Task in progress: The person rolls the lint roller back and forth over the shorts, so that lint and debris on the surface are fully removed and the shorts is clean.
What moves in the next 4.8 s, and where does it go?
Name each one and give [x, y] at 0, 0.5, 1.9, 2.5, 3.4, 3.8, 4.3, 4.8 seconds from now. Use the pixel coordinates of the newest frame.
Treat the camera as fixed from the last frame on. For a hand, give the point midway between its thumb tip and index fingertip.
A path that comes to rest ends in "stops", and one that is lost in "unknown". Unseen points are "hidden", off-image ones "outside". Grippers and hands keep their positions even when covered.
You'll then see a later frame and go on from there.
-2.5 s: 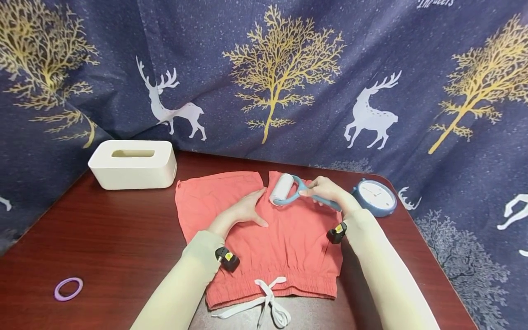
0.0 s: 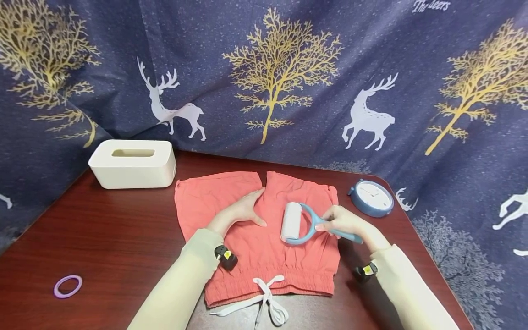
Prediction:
blue and white lint roller: [309, 225] [322, 229] [333, 231] [316, 226] [293, 216] [292, 216] [296, 211] [316, 205]
right hand: [321, 232] [330, 237] [344, 241] [327, 232] [302, 222] [302, 221] [307, 218] [322, 216]

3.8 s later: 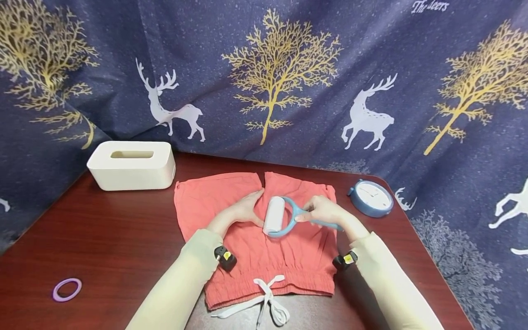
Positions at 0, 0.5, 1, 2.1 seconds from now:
blue and white lint roller: [292, 216] [296, 211] [316, 206] [375, 235]
right hand: [302, 222] [307, 219] [322, 217] [374, 242]

